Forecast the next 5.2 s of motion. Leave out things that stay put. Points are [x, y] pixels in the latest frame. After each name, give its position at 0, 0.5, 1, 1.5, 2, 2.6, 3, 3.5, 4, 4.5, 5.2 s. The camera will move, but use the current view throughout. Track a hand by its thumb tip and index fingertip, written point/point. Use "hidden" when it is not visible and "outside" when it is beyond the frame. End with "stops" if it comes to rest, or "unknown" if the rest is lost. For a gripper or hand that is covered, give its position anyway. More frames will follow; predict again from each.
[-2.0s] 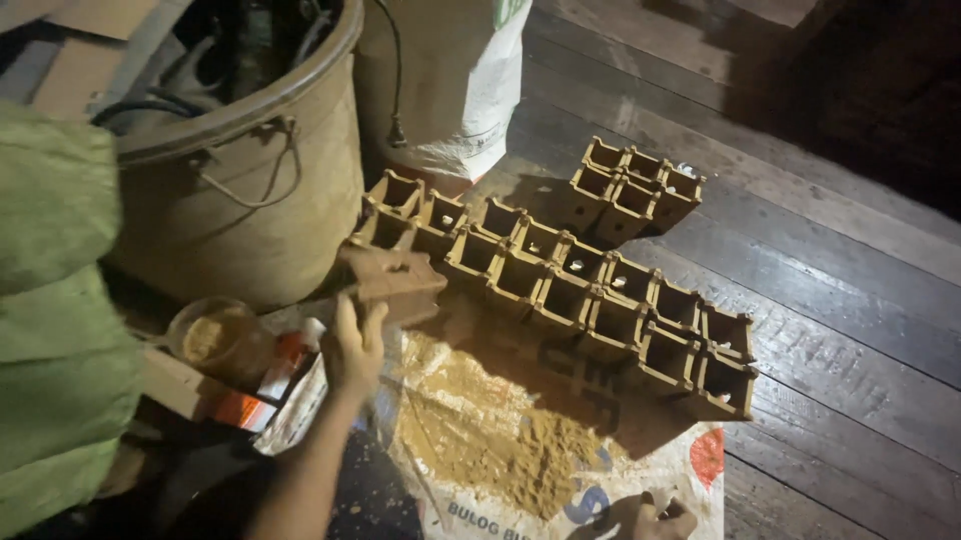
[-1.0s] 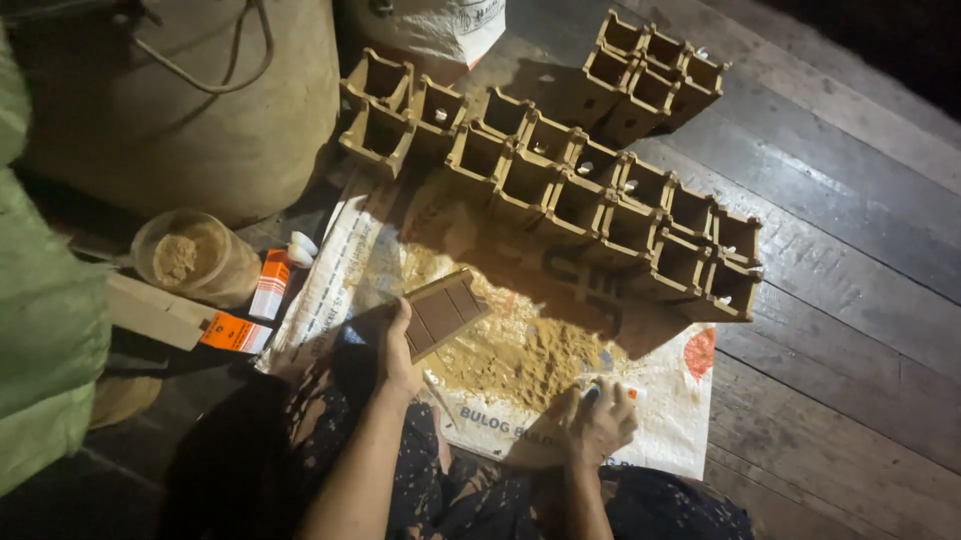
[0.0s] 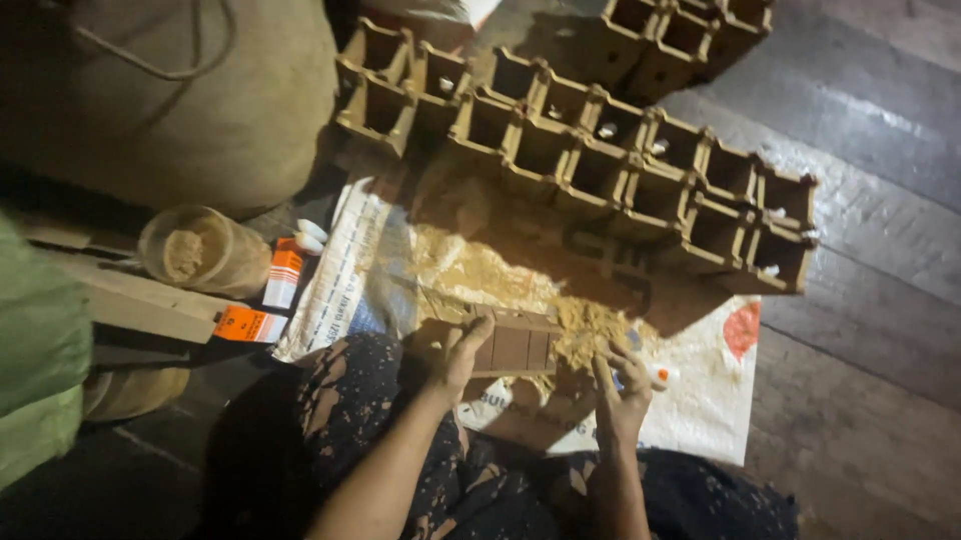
grooved brown wooden box: [514, 345] [519, 360] [520, 363] [521, 365] [524, 366] [522, 363] [518, 357] stops
left hand: [489, 319]/[484, 332] [504, 334]/[491, 342] [508, 353]/[500, 357] [511, 356]/[504, 357] [507, 356]/[504, 358] [503, 345]/[504, 360] [521, 376]/[494, 354] [519, 377]/[497, 369] stops
right hand: [597, 357]/[599, 351] [562, 361]/[567, 352] [558, 355]/[566, 346] [553, 362]/[567, 349] [551, 364]/[566, 343] [577, 353]/[579, 340] [587, 365]/[584, 358] [545, 353]/[557, 344] [539, 355]/[552, 340] [559, 339]/[556, 328] [538, 350]/[544, 347]

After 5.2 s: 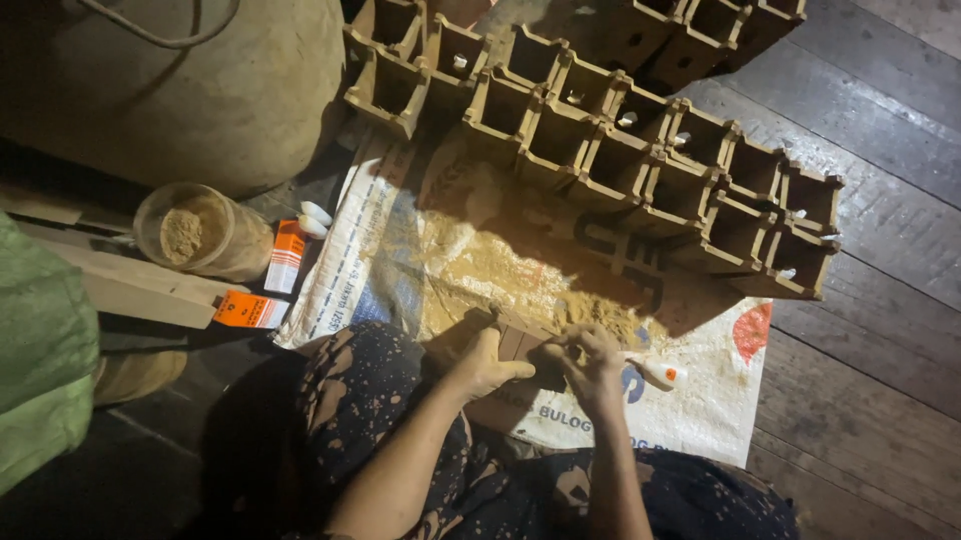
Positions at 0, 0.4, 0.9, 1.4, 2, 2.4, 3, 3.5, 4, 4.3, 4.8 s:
left hand: [530, 374]/[511, 363] [529, 372]/[513, 364] [531, 376]/[506, 357] [510, 367]/[506, 364] [520, 367]/[507, 358] [519, 366]/[504, 356] [532, 370]/[514, 359] [533, 377]/[514, 362] [502, 379]/[510, 345] [513, 377]/[518, 348] [511, 378]/[513, 350]
right hand: [551, 347]/[556, 345] [562, 335]/[563, 323] [583, 359]/[591, 354] [534, 344]/[539, 335] [518, 363]/[523, 323] [528, 367]/[539, 326] [602, 377]/[596, 352] [576, 342]/[578, 356] [517, 358]/[519, 328] [515, 365]/[508, 331] [518, 365]/[511, 326]

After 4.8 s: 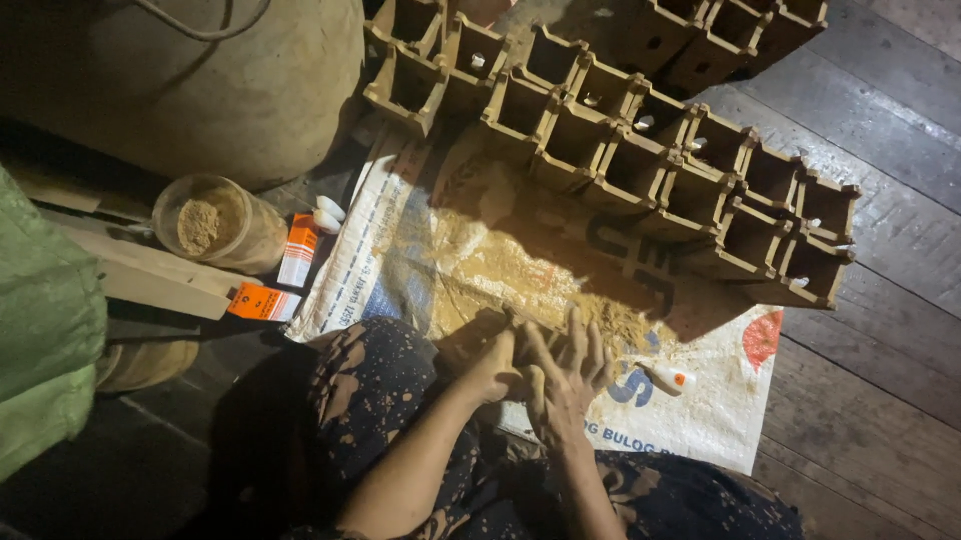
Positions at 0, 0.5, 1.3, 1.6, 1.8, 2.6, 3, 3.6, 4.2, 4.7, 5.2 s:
grooved brown wooden box: [535, 341] [534, 339] [536, 341] [539, 343] [540, 343] [538, 343] [550, 354] stops
left hand: [521, 377]/[523, 349] [520, 380]/[519, 351] [528, 374]/[518, 357] [527, 375]/[518, 355] [524, 374]/[514, 357] [529, 372]/[514, 355] [544, 377]/[515, 359] [532, 380]/[517, 360] stops
right hand: [530, 364]/[524, 325] [518, 362]/[516, 322] [538, 365]/[537, 334] [544, 365]/[537, 339] [549, 362]/[543, 334] [546, 368]/[544, 341] [583, 382]/[579, 377] [584, 354]/[593, 350] [597, 363]/[602, 356] [580, 356]/[591, 351] [600, 348]/[606, 334]

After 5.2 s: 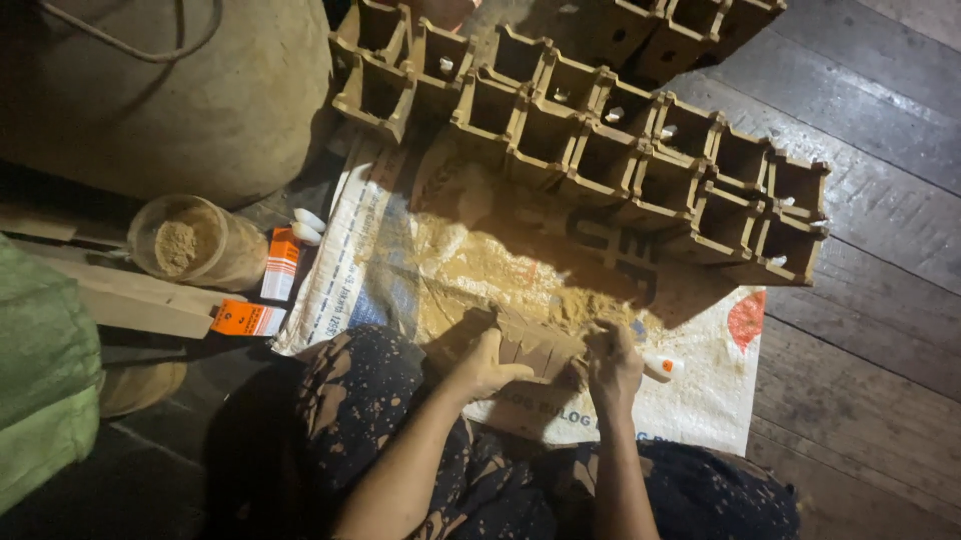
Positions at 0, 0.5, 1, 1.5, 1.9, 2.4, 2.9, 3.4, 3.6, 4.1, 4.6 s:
right hand: [588, 340]/[593, 325] [593, 349]/[596, 347] [557, 346]/[571, 336] [591, 343]/[590, 339] [597, 342]/[597, 349] [545, 358]/[552, 340] [535, 361]/[532, 338] [585, 363]/[594, 353] [578, 369]/[584, 365] [569, 338]/[579, 336] [589, 342]/[590, 338]

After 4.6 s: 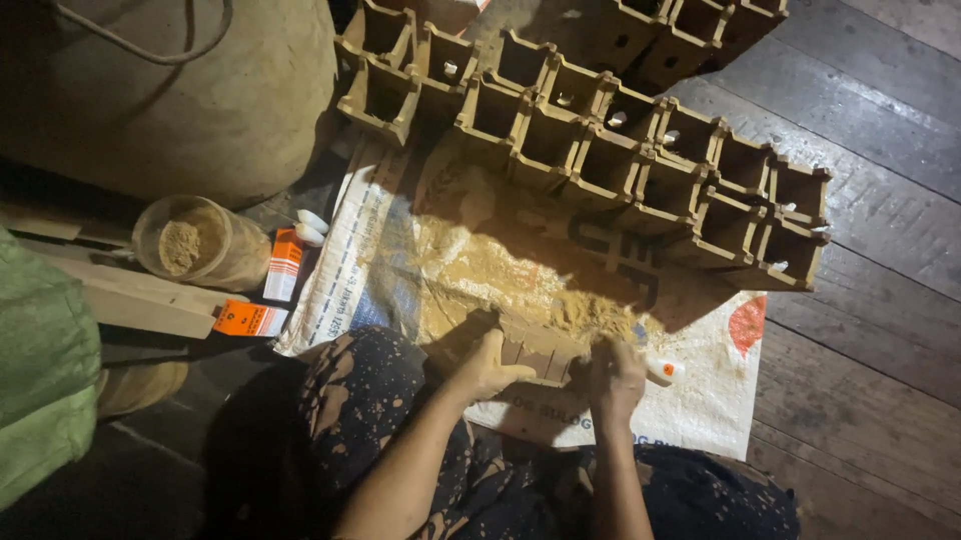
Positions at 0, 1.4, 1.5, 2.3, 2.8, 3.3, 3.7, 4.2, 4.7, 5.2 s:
small white glue bottle with orange label: [661, 369] [661, 369] [661, 369] [661, 369] [649, 359] [565, 416] [554, 407] [548, 405] stops
right hand: [589, 344]/[590, 340] [539, 362]/[548, 335] [542, 362]/[543, 345] [513, 355]/[506, 329] [644, 374]/[655, 356] [555, 411]/[570, 410] [554, 425]/[558, 395] [541, 413]/[555, 397] [538, 414]/[550, 394] [535, 411]/[549, 391]

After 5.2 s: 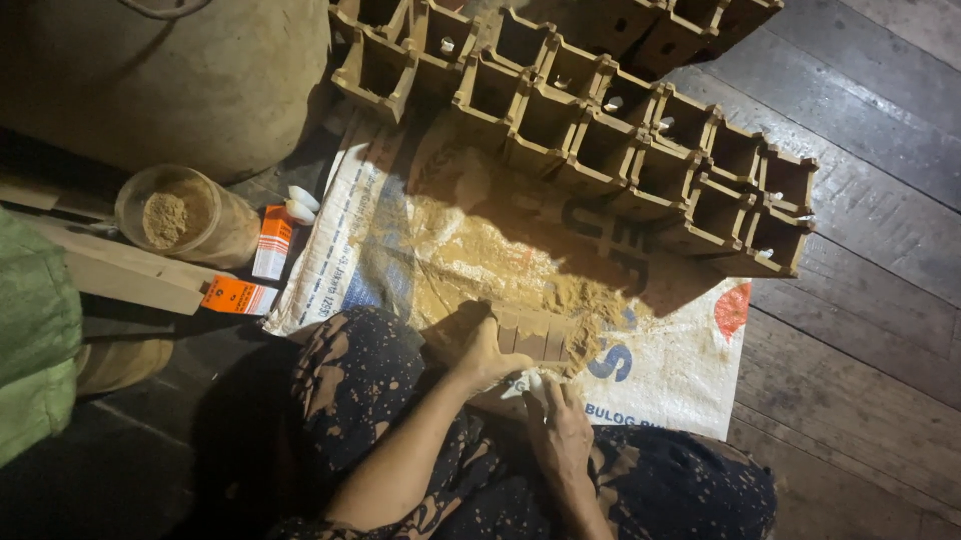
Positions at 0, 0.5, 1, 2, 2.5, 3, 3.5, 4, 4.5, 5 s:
small white glue bottle with orange label: [536, 386] [543, 388] [553, 379] [555, 359] [529, 342] [515, 337] stops
left hand: [528, 364]/[505, 343] [518, 359]/[500, 345] [510, 358]/[503, 342] [478, 302]/[486, 333] [480, 298]/[497, 342] [483, 304]/[493, 331] [482, 303]/[499, 335] stops
right hand: [527, 395]/[541, 377] [535, 397]/[547, 378] [549, 394]/[560, 381] [549, 374]/[559, 350] [527, 353]/[541, 337] [521, 348]/[527, 333] [516, 346]/[521, 331] stops

